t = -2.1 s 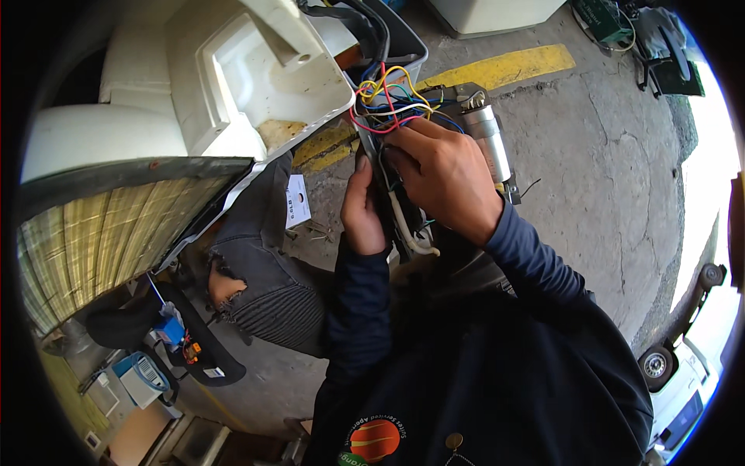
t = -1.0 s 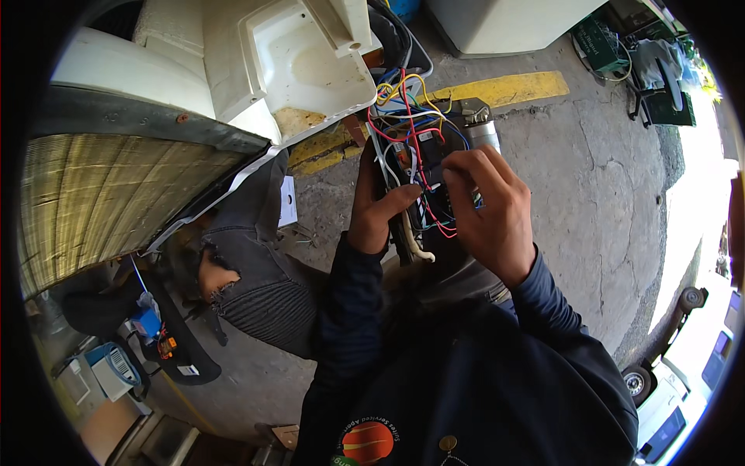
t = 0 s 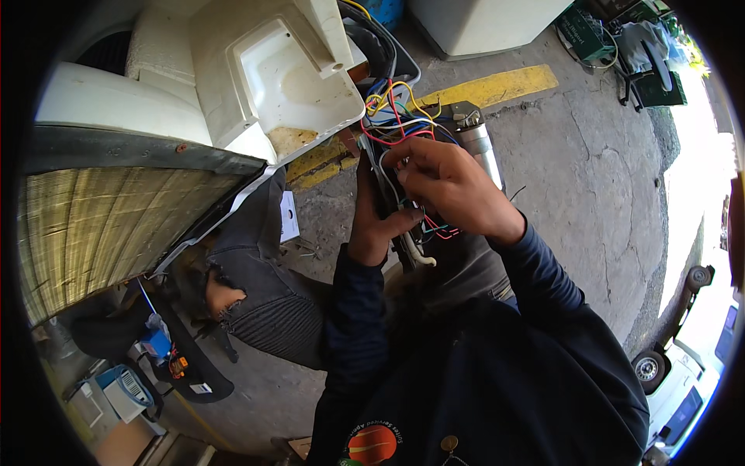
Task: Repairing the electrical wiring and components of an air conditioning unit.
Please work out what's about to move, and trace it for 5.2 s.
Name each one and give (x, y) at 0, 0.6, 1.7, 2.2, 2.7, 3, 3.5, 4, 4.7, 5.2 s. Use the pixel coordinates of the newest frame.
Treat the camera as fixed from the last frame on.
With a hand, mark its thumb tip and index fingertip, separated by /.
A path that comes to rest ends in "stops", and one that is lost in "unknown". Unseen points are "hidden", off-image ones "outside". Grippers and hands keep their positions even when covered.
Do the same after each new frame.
metal electrical control box with capacitor and wires: (428, 169) (431, 167) (418, 177) (421, 178) (422, 180) (423, 177) (424, 175) (418, 170) (446, 140) (445, 145)
left hand: (415, 219)/(390, 146) (419, 217)/(387, 143) (383, 234)/(382, 186) (388, 239)/(381, 176) (398, 235)/(387, 175) (410, 226)/(392, 172) (402, 217)/(384, 177) (399, 188)/(376, 149) (394, 145)/(408, 134) (402, 137)/(413, 128)
right hand: (409, 189)/(399, 190) (401, 195)/(402, 207) (535, 193)/(525, 182) (421, 285)/(412, 259) (453, 300)/(439, 280) (429, 244)/(424, 213) (422, 233)/(416, 190) (425, 220)/(407, 188) (449, 212)/(440, 171) (503, 131)/(478, 125)

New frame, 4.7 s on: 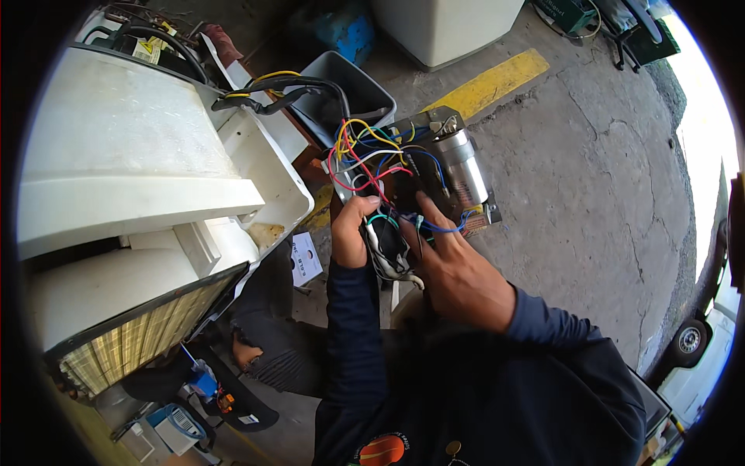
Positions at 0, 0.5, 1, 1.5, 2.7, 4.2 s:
metal electrical control box with capacitor and wires: (413, 186) (416, 189) (407, 200) (416, 202) (410, 200) (390, 204)
left hand: (366, 201)/(378, 186) (369, 195)/(381, 179) (378, 182)/(358, 159) (389, 201)/(374, 170) (360, 200)/(369, 175) (331, 209)/(349, 187)
right hand: (425, 260)/(408, 223) (472, 160)/(451, 155) (432, 186)/(425, 161) (469, 155)/(447, 157) (458, 166)/(443, 162) (422, 275)/(419, 240)

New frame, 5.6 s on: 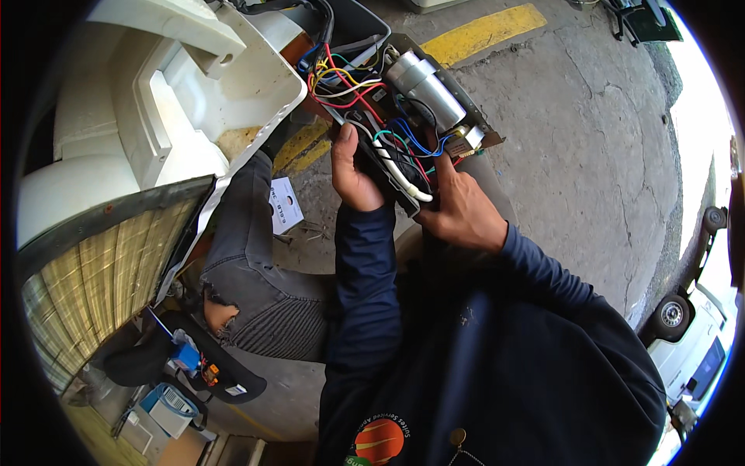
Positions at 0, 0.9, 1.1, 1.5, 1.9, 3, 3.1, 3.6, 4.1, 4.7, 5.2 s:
metal electrical control box with capacitor and wires: (402, 122) (410, 125) (412, 123) (415, 125) (412, 122) (409, 114) (406, 116) (409, 154) (421, 145) (441, 138) (420, 149)
left hand: (342, 129)/(358, 109) (371, 156)/(371, 128) (380, 165)/(378, 132) (390, 172)/(363, 106) (390, 167)/(365, 106) (377, 102)/(383, 83) (370, 94)/(380, 79) (301, 122)/(326, 99) (330, 66)/(342, 45) (366, 98)/(374, 61) (420, 186)/(359, 117)
right hand: (426, 209)/(428, 159) (424, 206)/(421, 151) (426, 210)/(421, 157) (426, 209)/(422, 174) (426, 206)/(422, 175) (491, 80)/(481, 68) (458, 78)/(441, 83) (469, 113)/(424, 127) (466, 68)/(413, 92) (506, 88)/(480, 86) (492, 137)/(433, 102)

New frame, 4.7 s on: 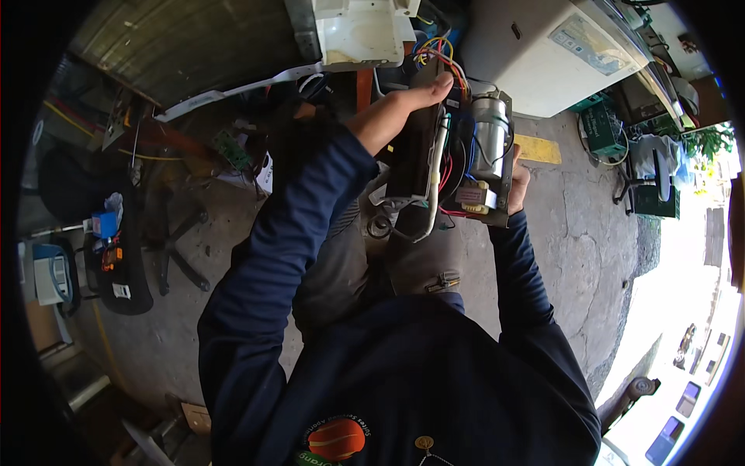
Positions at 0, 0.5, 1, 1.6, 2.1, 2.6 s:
metal electrical control box with capacitor and wires: (454, 151) (434, 156) (435, 154) (424, 155) (420, 154) (416, 160)
left hand: (445, 82)/(449, 82) (428, 164)/(412, 113) (411, 174)/(397, 123) (396, 172)/(383, 133) (414, 156)/(398, 129) (402, 154)/(397, 139)
right hand: (508, 153)/(493, 142) (482, 182)/(455, 143) (478, 170)/(443, 115) (469, 175)/(433, 125) (463, 163)/(431, 135) (460, 161)/(432, 138)

